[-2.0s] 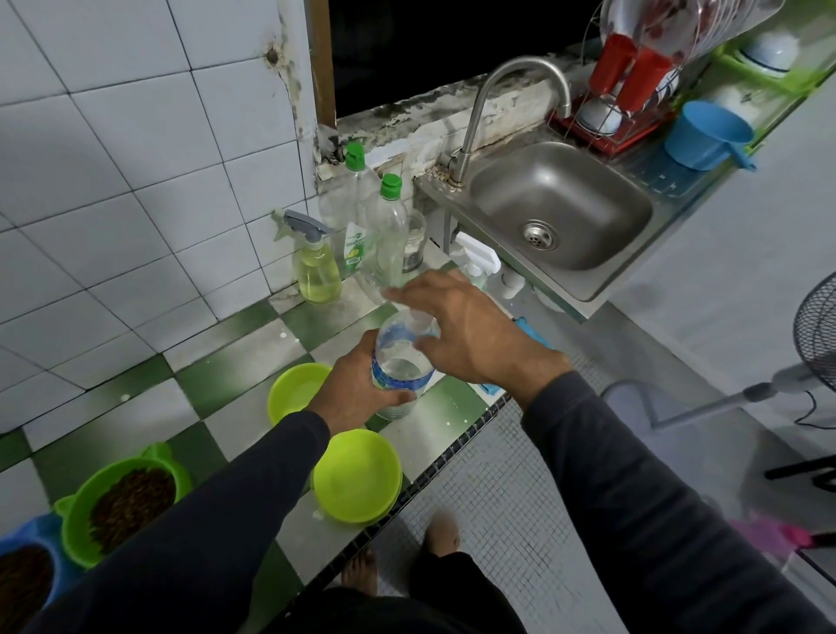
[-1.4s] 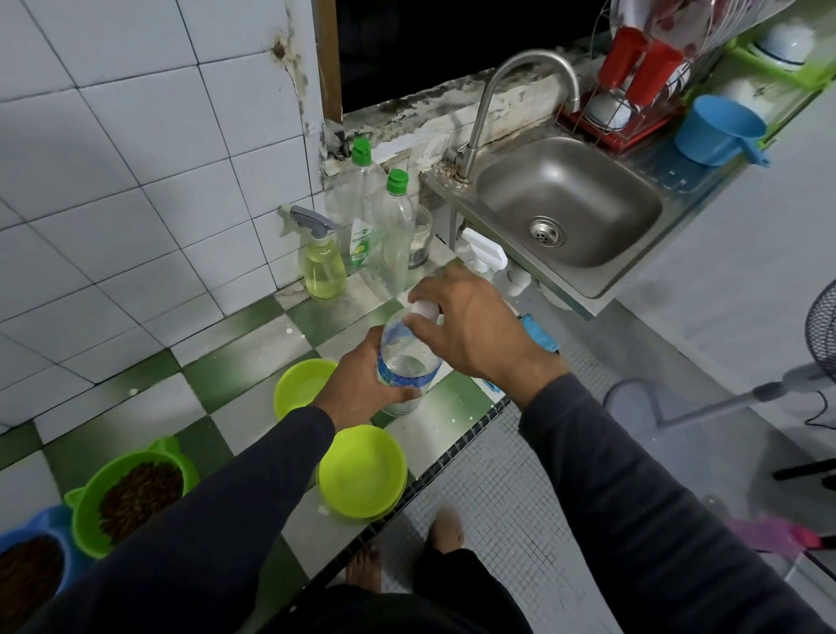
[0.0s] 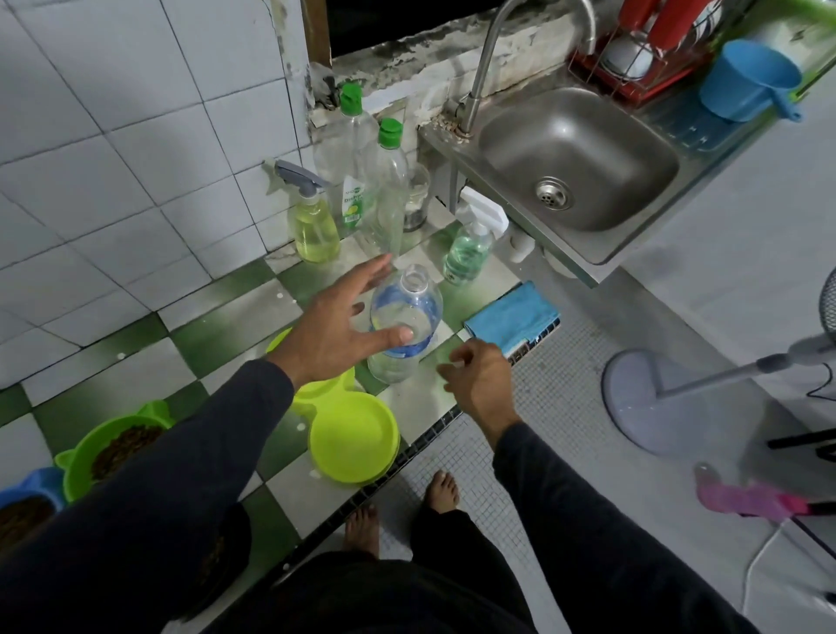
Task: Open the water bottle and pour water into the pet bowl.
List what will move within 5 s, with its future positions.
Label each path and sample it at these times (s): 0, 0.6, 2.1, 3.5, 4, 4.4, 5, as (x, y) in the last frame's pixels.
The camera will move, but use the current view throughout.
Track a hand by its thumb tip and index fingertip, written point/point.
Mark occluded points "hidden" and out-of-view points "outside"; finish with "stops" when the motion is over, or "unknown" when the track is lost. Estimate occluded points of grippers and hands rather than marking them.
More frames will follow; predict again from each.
clear water bottle with blue label: (404, 324) (405, 323) (422, 328) (487, 541) (462, 521) (452, 518) (447, 518)
left hand: (415, 334)/(391, 256) (413, 326)/(400, 266) (417, 318)/(394, 258) (447, 521)/(437, 492) (409, 495)/(403, 473) (391, 489)/(393, 473) (380, 486)/(394, 481)
right hand: (439, 368)/(448, 364) (410, 417)/(417, 392) (405, 387)/(437, 338) (506, 612)/(519, 543) (488, 585)/(501, 521) (483, 578)/(494, 518) (480, 582)/(491, 522)

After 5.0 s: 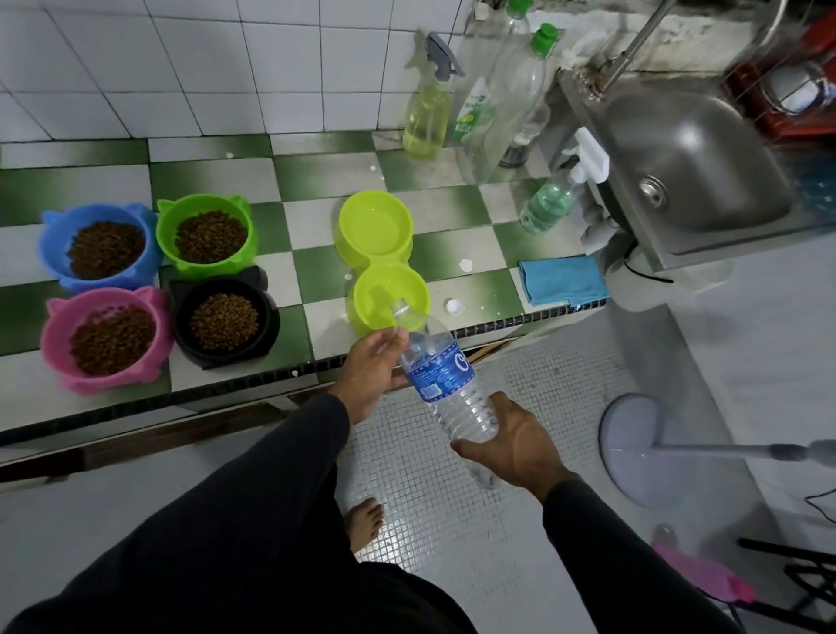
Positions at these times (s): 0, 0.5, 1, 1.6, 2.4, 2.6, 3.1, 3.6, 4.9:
clear water bottle with blue label: (447, 384) (450, 386) (455, 391) (458, 395) (459, 398) stops
right hand: (453, 444)/(479, 412) (459, 443)/(484, 415) (462, 446)/(489, 416) (463, 448)/(495, 424) (465, 448)/(496, 427) (465, 448)/(498, 427) (466, 448)/(499, 429) stops

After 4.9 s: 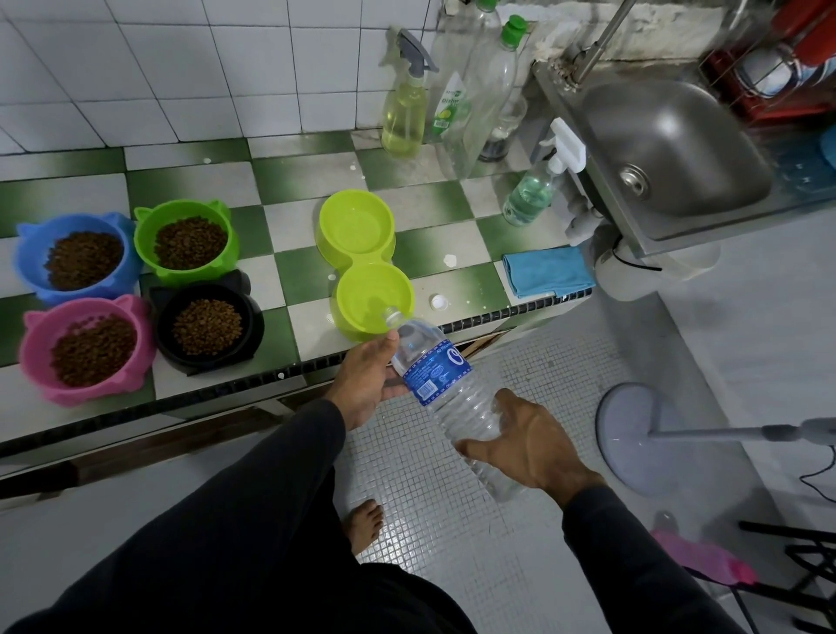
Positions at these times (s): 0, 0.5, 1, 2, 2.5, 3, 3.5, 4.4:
clear water bottle with blue label: (449, 393) (449, 393) (445, 384) (431, 297) (429, 292) stops
left hand: (396, 329)/(413, 334) (396, 328)/(413, 334) (396, 324)/(406, 328) (385, 238)/(391, 245) (378, 235)/(387, 245) stops
right hand: (458, 440)/(489, 419) (458, 439)/(486, 419) (447, 436)/(476, 411) (434, 354)/(456, 329) (434, 340)/(456, 320) (437, 333)/(462, 315) (435, 329)/(457, 310) (434, 327)/(458, 309)

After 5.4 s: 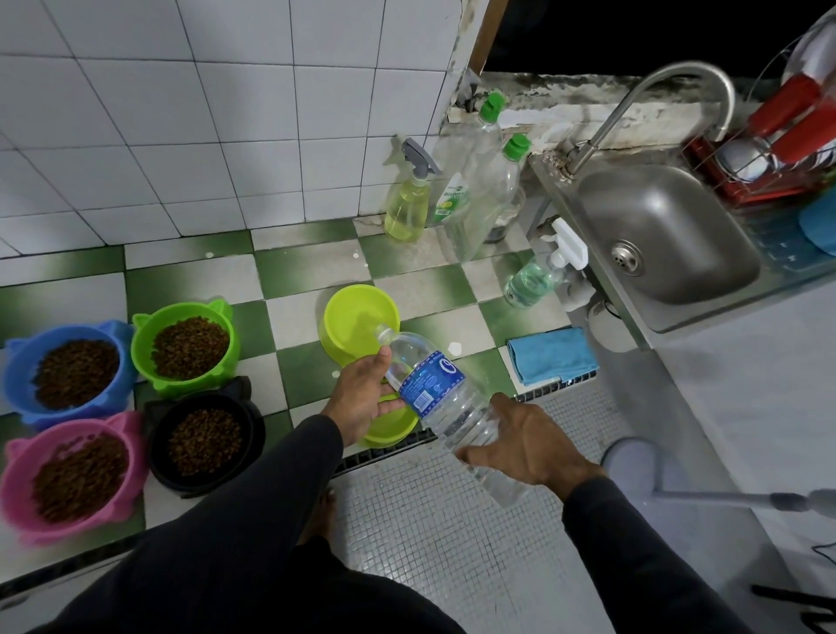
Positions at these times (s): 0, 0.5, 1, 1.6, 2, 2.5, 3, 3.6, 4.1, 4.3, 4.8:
clear water bottle with blue label: (447, 407) (447, 407) (446, 406) (446, 405) (443, 399) (439, 366) (464, 324) (471, 303) (470, 311) (472, 312) (479, 306)
left hand: (386, 347)/(399, 357) (388, 346)/(400, 356) (389, 344)/(399, 354) (388, 344)/(398, 353) (390, 337)/(398, 346) (405, 307)/(404, 309) (454, 272)/(447, 246) (488, 287)/(479, 239) (485, 305)/(472, 260) (485, 308)/(479, 258) (476, 322)/(475, 262)
right hand: (460, 452)/(483, 424) (459, 450)/(482, 425) (459, 450)/(481, 423) (458, 449)/(482, 421) (452, 450)/(478, 421) (439, 429)/(472, 400) (441, 386)/(475, 352) (443, 355)/(468, 315) (440, 356)/(462, 320) (440, 359)/(466, 323) (436, 409)/(447, 385)

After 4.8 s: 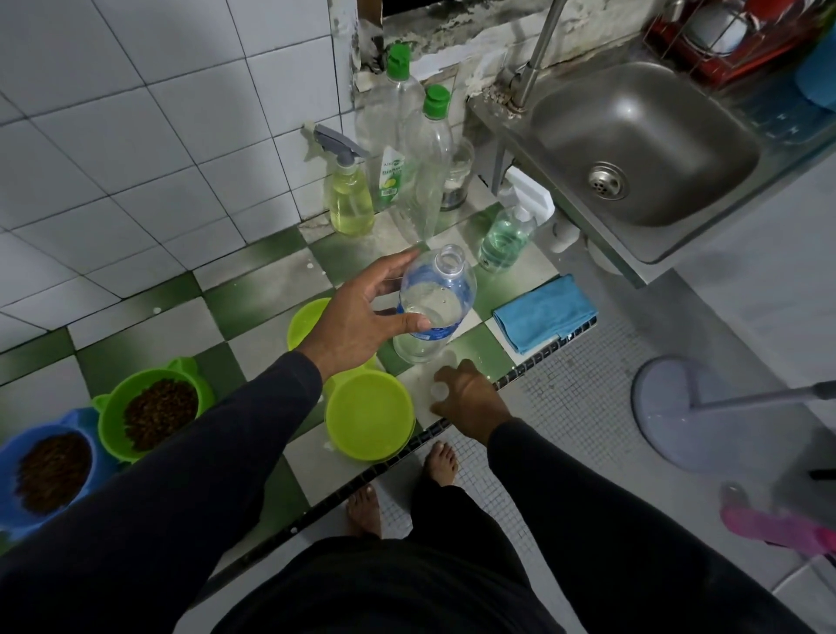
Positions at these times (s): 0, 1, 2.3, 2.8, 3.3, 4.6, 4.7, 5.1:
white bottle cap: (439, 391) (482, 294) (446, 254) (447, 256) (449, 256) (445, 261) stops
left hand: (432, 323)/(418, 253) (426, 344)/(415, 270) (423, 344)/(418, 291) (424, 345)/(417, 292) (436, 348)/(418, 270) (433, 348)/(423, 283) stops
right hand: (431, 408)/(438, 378) (473, 308)/(483, 281) (428, 273)/(476, 262) (422, 278)/(473, 258) (431, 272)/(439, 235) (424, 280)/(446, 258) (418, 287)/(452, 256) (430, 275)/(429, 248)

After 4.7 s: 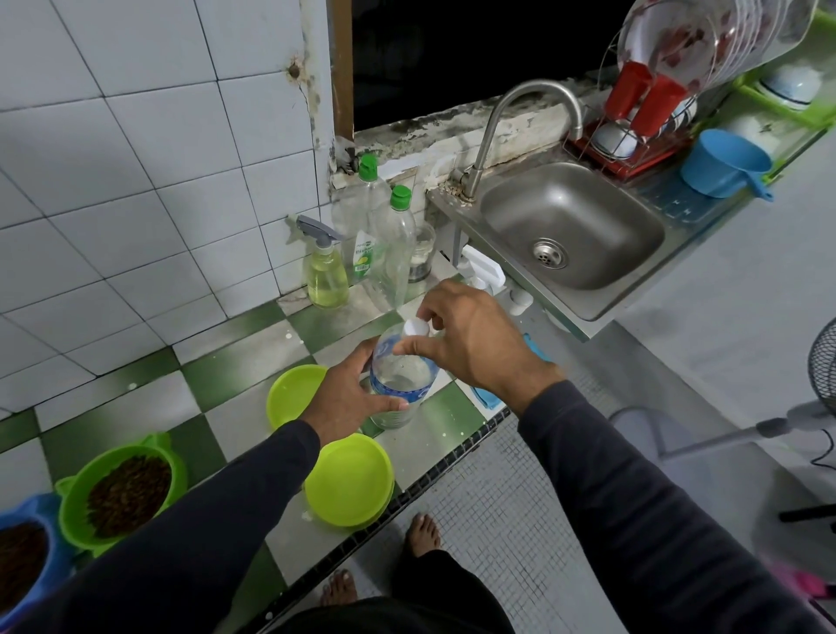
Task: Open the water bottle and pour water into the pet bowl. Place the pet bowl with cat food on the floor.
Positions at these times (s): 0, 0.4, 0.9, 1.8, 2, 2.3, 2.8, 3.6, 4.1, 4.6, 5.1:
left hand: (408, 405)/(396, 346) (406, 404)/(394, 344) (406, 404)/(393, 346) (382, 411)/(365, 352) (370, 435)/(352, 380) (351, 521)/(316, 455) outside outside outside outside outside
right hand: (392, 347)/(420, 320) (402, 336)/(400, 314) (399, 335)/(401, 312) (397, 385)/(420, 309) (406, 411)/(438, 331) (432, 480)/(445, 406) outside/(362, 573) outside outside/(177, 591) (180, 618)/(218, 579) (204, 602)/(225, 576)

